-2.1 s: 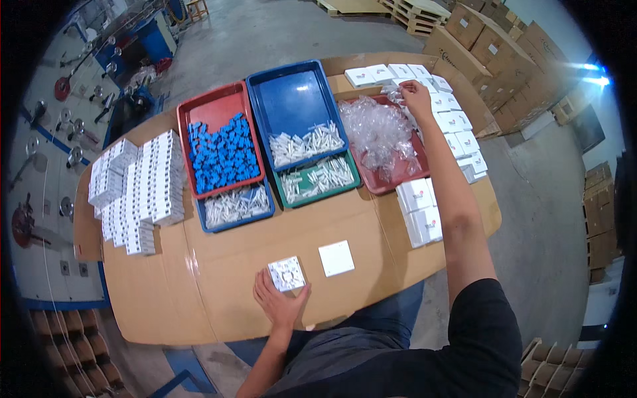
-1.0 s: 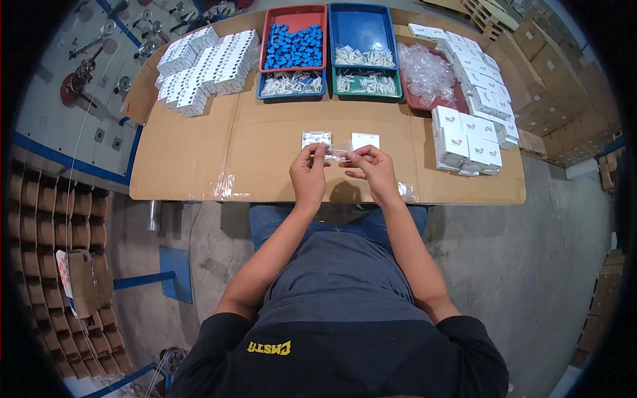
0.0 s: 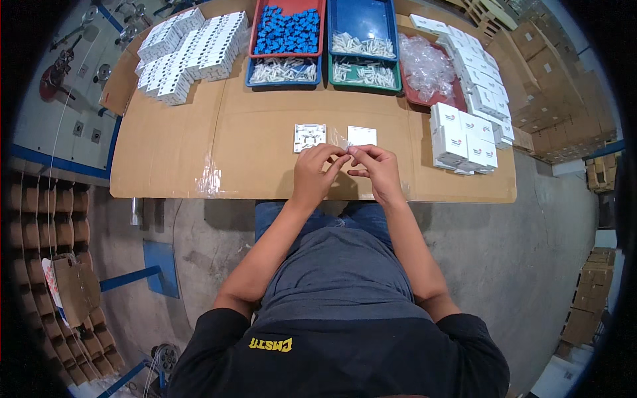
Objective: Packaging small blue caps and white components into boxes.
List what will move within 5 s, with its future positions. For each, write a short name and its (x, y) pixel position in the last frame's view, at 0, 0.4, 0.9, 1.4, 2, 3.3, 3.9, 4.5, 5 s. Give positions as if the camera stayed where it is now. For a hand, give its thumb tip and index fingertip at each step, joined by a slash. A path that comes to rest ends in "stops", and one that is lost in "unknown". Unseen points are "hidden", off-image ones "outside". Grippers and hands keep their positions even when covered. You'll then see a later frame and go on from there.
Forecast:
small clear plastic bag: (341, 145) (337, 151) (342, 153) (332, 157) (331, 157) (334, 157) (335, 165) (332, 159) (322, 152)
left hand: (348, 160)/(343, 154) (335, 156)/(333, 152) (343, 161)/(340, 156) (331, 152)/(327, 144) (331, 155)/(325, 146) (331, 161)/(327, 143) (338, 174)/(337, 151) (337, 167)/(331, 141) (328, 161)/(322, 143)
right hand: (354, 149)/(349, 151) (344, 153)/(343, 155) (353, 148)/(351, 145) (343, 159)/(345, 151) (343, 159)/(337, 156) (347, 158)/(345, 157) (343, 163)/(342, 160) (352, 146)/(342, 145) (348, 149)/(341, 152)

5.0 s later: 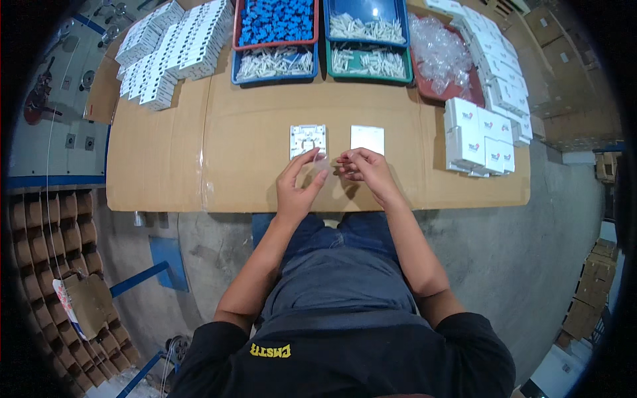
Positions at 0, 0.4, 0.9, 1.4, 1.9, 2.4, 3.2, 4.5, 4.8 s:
small clear plastic bag: (320, 162) (299, 174) (285, 168) (286, 168) (285, 169) (295, 168) (302, 170) (304, 176) (302, 183)
open white square box with parts: (309, 141) (297, 147) stops
small white component: hidden hidden hidden hidden hidden (290, 129) (296, 161) hidden hidden
left hand: (327, 173)/(319, 151) (307, 178)/(298, 160) (292, 162)/(280, 150) (294, 161)/(282, 150) (296, 160)/(283, 149) (275, 156)/(295, 147) (282, 157)/(306, 148) (292, 165)/(309, 157) (290, 169)/(307, 161)
right hand: (351, 152)/(342, 156) (370, 76)/(369, 76) (283, 63)/(278, 64) (282, 69)/(280, 65) (289, 54)/(289, 50) (295, 125)/(294, 118) (297, 146)/(292, 140) (371, 34)/(374, 34) (365, 32)/(370, 35)

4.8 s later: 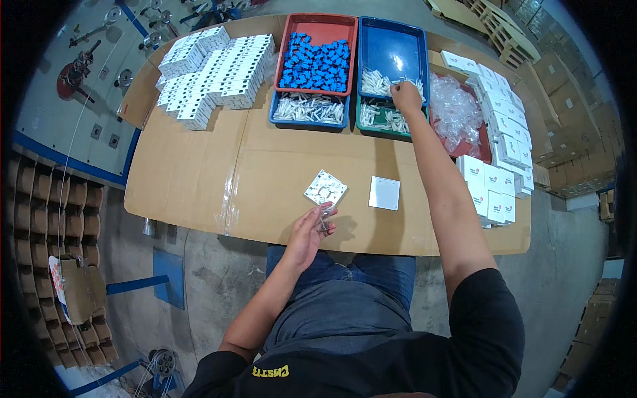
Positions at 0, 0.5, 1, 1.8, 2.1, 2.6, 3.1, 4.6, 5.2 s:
small clear plastic bag: (323, 222) (330, 201) (334, 207) (329, 213) (329, 214) (321, 205) (321, 218) (326, 202) (326, 203)
small white component: (394, 88) (385, 123) (335, 198) hidden hidden hidden hidden hidden hidden
small white component: hidden hidden hidden hidden hidden hidden hidden (336, 176) (325, 187)
left hand: (315, 208)/(330, 204) (313, 190)/(334, 186) (322, 199)/(339, 190) (315, 199)/(333, 192) (314, 199)/(335, 196) (308, 195)/(326, 191) (313, 206)/(330, 203) (310, 191)/(333, 187) (311, 192)/(333, 186)
right hand: (390, 88)/(394, 91) (394, 125)/(389, 121) (344, 194)/(341, 188) (320, 204)/(322, 199) (315, 198)/(321, 203) (331, 176)/(328, 172) (405, 123)/(403, 122) (345, 168)/(342, 164) (329, 182)/(325, 177)

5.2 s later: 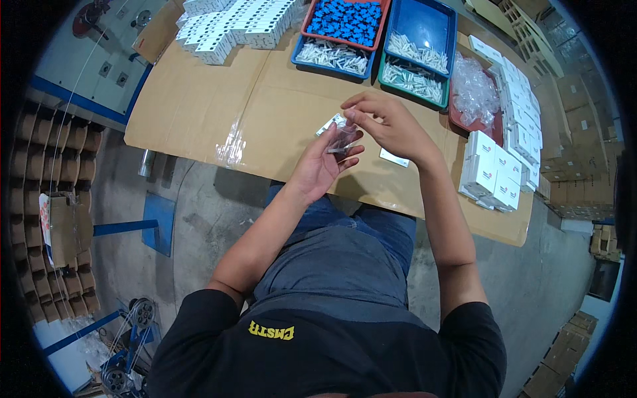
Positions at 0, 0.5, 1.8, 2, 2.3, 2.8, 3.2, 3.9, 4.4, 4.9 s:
small clear plastic bag: (341, 140) (339, 143) (312, 158) (311, 139) (334, 130) (335, 132) (333, 136) (331, 161) (339, 179) (334, 148)
small white component: hidden hidden hidden (346, 66) (348, 111) (337, 123) hidden hidden hidden hidden
left hand: (328, 126)/(350, 126) (327, 129)/(346, 132) (297, 144)/(322, 144) (291, 125)/(320, 123) (316, 116)/(343, 116) (321, 115)/(346, 116) (319, 116)/(346, 118) (320, 147)/(340, 150) (335, 166)/(350, 170) (320, 134)/(345, 136)
right hand: (350, 114)/(346, 110) (330, 120)/(331, 135) (344, 54)/(345, 55) (349, 66)/(348, 64) (358, 109)/(355, 100) (348, 112)/(344, 107) (332, 119)/(333, 121) (383, 84)/(383, 81) (418, 56)/(424, 60) (423, 50)/(424, 46)

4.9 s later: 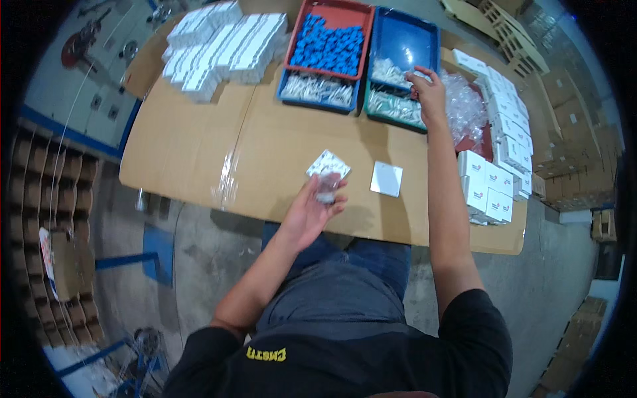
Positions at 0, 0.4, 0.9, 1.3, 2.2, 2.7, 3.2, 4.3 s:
small clear plastic bag: (326, 189) (344, 178) (341, 183) (348, 183) (339, 180) stops
small white component: (407, 77) (359, 153) (341, 174) hidden hidden hidden hidden hidden
left hand: (312, 176)/(337, 175) (327, 164)/(354, 164) (328, 167)/(351, 167) (342, 174)/(355, 173) (330, 176)/(330, 165) (328, 177)/(331, 170) stops
right hand: (410, 76)/(411, 72) (376, 148)/(376, 139) (349, 171)/(351, 165) (362, 185)/(362, 177) (353, 179)/(352, 172) (354, 180)/(353, 173) (350, 181)/(349, 175) (345, 182)/(346, 176)

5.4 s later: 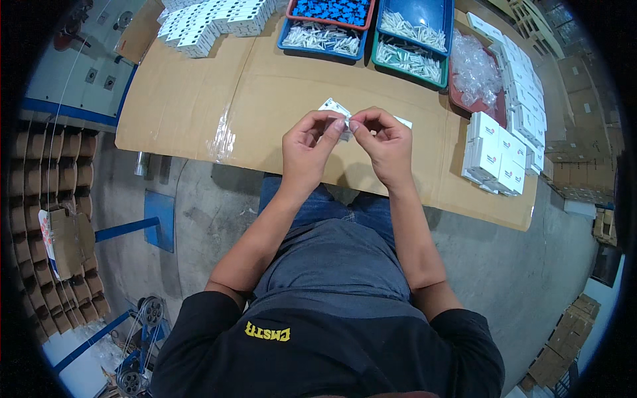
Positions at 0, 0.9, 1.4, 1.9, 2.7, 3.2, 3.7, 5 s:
small clear plastic bag: (345, 129) (342, 145) (338, 158) (329, 122) (329, 128) (335, 125) (333, 126) (338, 129)
open white square box with parts: (333, 115) (333, 115) (333, 115) (333, 115) (335, 123) (337, 124) (335, 124) (337, 129)
left hand: (339, 122)/(340, 116) (339, 141)/(338, 131) (332, 155)/(330, 143) (324, 121)/(323, 112) (326, 128)/(327, 122) (328, 128)/(327, 126) (331, 138)/(328, 125) (337, 148)/(317, 112)
right hand: (350, 125)/(351, 119) (350, 141)/(351, 139) (344, 160)/(337, 152) (338, 125)/(338, 121) (342, 132)/(343, 131) (346, 123)/(349, 122) (344, 127)/(345, 124) (366, 1)/outside

